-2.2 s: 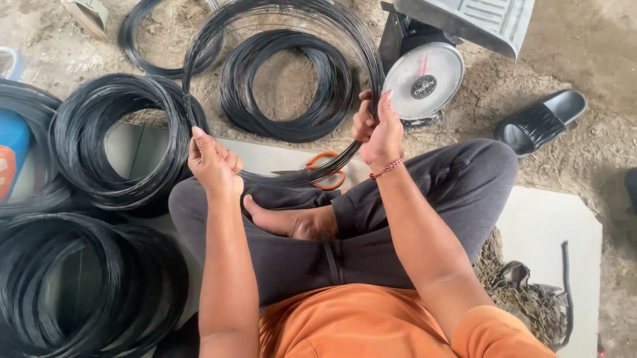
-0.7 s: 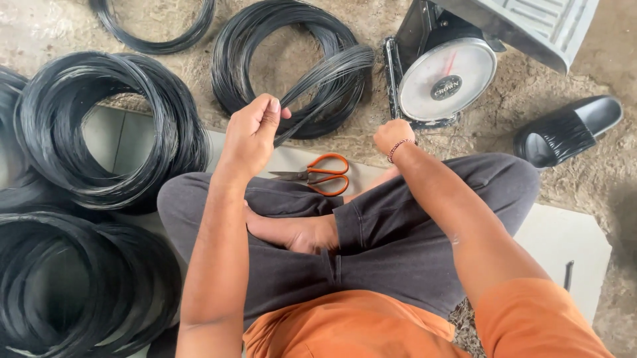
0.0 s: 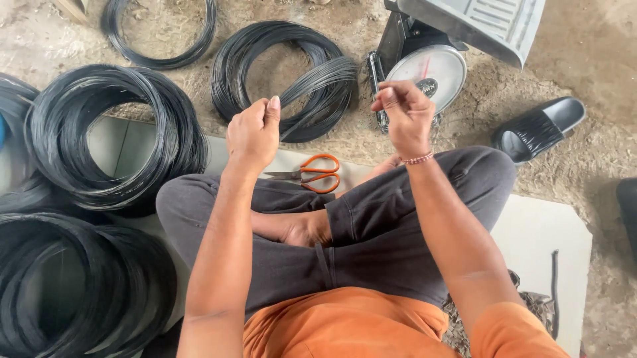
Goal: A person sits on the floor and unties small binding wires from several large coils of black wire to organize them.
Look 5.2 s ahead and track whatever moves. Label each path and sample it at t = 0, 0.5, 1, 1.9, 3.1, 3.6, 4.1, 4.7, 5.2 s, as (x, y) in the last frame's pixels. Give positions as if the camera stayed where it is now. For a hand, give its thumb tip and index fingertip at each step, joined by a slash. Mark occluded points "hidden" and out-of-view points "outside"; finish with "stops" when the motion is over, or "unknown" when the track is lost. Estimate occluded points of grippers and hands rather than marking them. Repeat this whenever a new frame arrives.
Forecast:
thin coil of black wire: (311, 99) (303, 101) (300, 116) (302, 116) (329, 135) (316, 127) (302, 125) (336, 144) (313, 126)
short binding wire: (376, 94) (381, 94) (305, 75) (294, 115) (293, 114) hidden hidden (277, 114) hidden
left hand: (275, 100)/(274, 121) (265, 102)/(264, 120) (269, 118)/(254, 142) (268, 111)/(271, 132) (287, 136)/(278, 160) (283, 139)/(295, 133) (277, 121)/(286, 120) (286, 134)/(299, 150) (273, 122)/(289, 111)
right hand: (384, 86)/(377, 90) (377, 97)/(382, 95) (304, 126)/(316, 61) (309, 110)/(307, 112) (274, 88)/(276, 93) (281, 99)/(301, 122) (274, 87)/(270, 59) (275, 82)/(270, 93) (294, 82)/(292, 84)

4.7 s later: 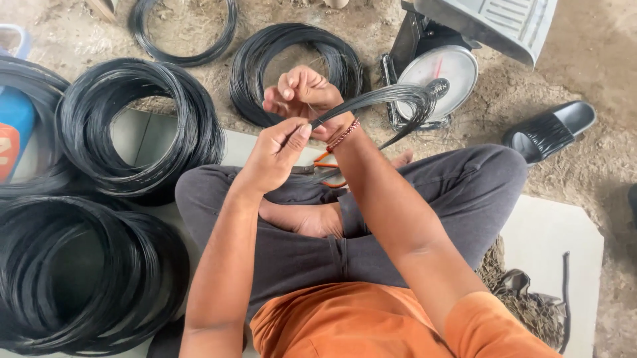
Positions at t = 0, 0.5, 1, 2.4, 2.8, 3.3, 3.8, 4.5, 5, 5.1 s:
thin coil of black wire: (356, 131) (334, 116) (318, 92) (336, 99) (350, 132) (330, 115) (321, 97) (340, 115) (323, 93) (340, 100)
short binding wire: (299, 104) hidden hidden hidden (278, 58) hidden hidden hidden hidden hidden
left hand: (310, 120)/(320, 137) (296, 111)/(311, 101) (278, 92)/(290, 121) (294, 112)/(303, 136) (300, 131)/(309, 126) (295, 120)/(303, 118) (269, 103)/(279, 129) (291, 121)/(303, 115) (270, 111)/(284, 122) (289, 122)/(299, 135)
right hand: (299, 74)/(293, 84) (320, 71)/(317, 74) (329, 106)/(322, 110) (309, 118)/(315, 107) (278, 78)/(262, 93) (273, 91)/(265, 96) (296, 106)/(288, 113) (320, 111)/(323, 124) (325, 115)/(318, 115) (310, 117)/(317, 113)

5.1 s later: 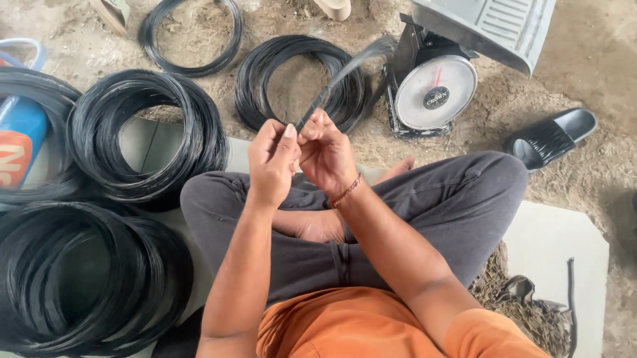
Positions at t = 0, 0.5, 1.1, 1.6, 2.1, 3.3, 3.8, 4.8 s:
thin coil of black wire: (338, 107) (336, 124) (323, 117) (364, 129) (323, 113) (318, 113) (338, 115) (317, 107)
short binding wire: hidden (296, 115) (273, 84) (297, 107) hidden (281, 114) (292, 113) (281, 114)
left hand: (289, 130)/(300, 142) (281, 123)/(289, 118) (278, 136)/(284, 161) (302, 140)/(307, 171) (283, 128)/(292, 112) (269, 119)/(281, 112) (276, 129)/(292, 135) (271, 126)/(276, 113)
right hand: (310, 125)/(316, 120) (306, 115)/(303, 113) (281, 86)/(274, 94) (286, 103)/(289, 111) (277, 103)/(291, 71) (284, 105)/(285, 113) (274, 119)/(279, 122) (281, 118)/(285, 122)

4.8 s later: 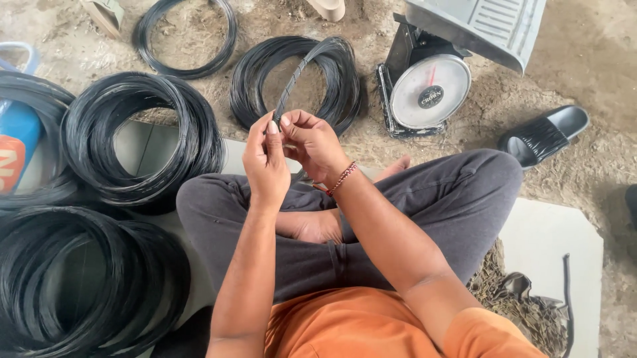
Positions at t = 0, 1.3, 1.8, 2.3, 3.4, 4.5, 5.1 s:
thin coil of black wire: (314, 107) (339, 120) (300, 101) (313, 92) outside (477, 4) (458, 3)
short binding wire: (278, 115) (289, 127) hidden hidden hidden hidden hidden
left hand: (268, 128)/(272, 115) (277, 136)/(286, 149) (219, 132)/(231, 138) (236, 141)/(257, 144) outside (425, 40)/outside outside
right hand: (278, 120)/(282, 124) (291, 127)/(282, 126) (354, 104)/(407, 89) (401, 103)/(386, 102) outside (520, 67)/(561, 57) (508, 22)/(534, 20)

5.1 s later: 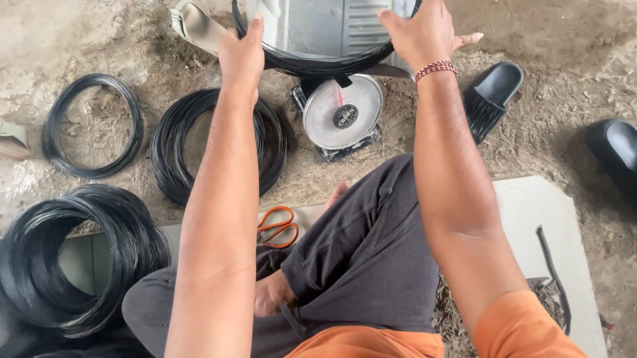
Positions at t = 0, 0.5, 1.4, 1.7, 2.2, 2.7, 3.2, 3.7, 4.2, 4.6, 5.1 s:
thin coil of black wire: (326, 18) (311, 21) (73, 287) outside stops
bunch of thin wire pieces: hidden hidden hidden hidden hidden hidden hidden hidden hidden (246, 158) (232, 175)
left hand: (256, 17)/(225, 29) (236, 9)/outside outside outside (129, 283)/(74, 309) (219, 195)/(199, 183) (240, 194)/(229, 192) (224, 187)/(211, 190) (227, 190)/(216, 188) (234, 171)/(237, 165) (228, 177)/(233, 169)

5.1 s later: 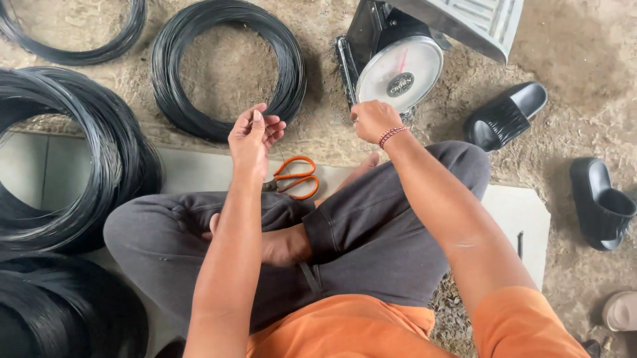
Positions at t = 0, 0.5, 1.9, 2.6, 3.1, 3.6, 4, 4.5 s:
bunch of thin wire pieces: (261, 114) (261, 116) (293, 121) (304, 139) (313, 130) (363, 122) (279, 120) (274, 136)
left hand: (256, 115)/(264, 108) (259, 115)/(267, 110) (288, 122)/(298, 117) (302, 139)/(311, 134) (312, 131)/(320, 129) (360, 126)/(369, 126) (279, 120)/(290, 116) (274, 141)/(282, 135)
right hand: (358, 126)/(355, 126) (346, 139)/(350, 145) (399, 143)/(393, 143) (380, 146)/(376, 154) (375, 119)/(378, 114) (367, 100)/(371, 96) (378, 138)/(378, 134) (367, 143)/(364, 150)

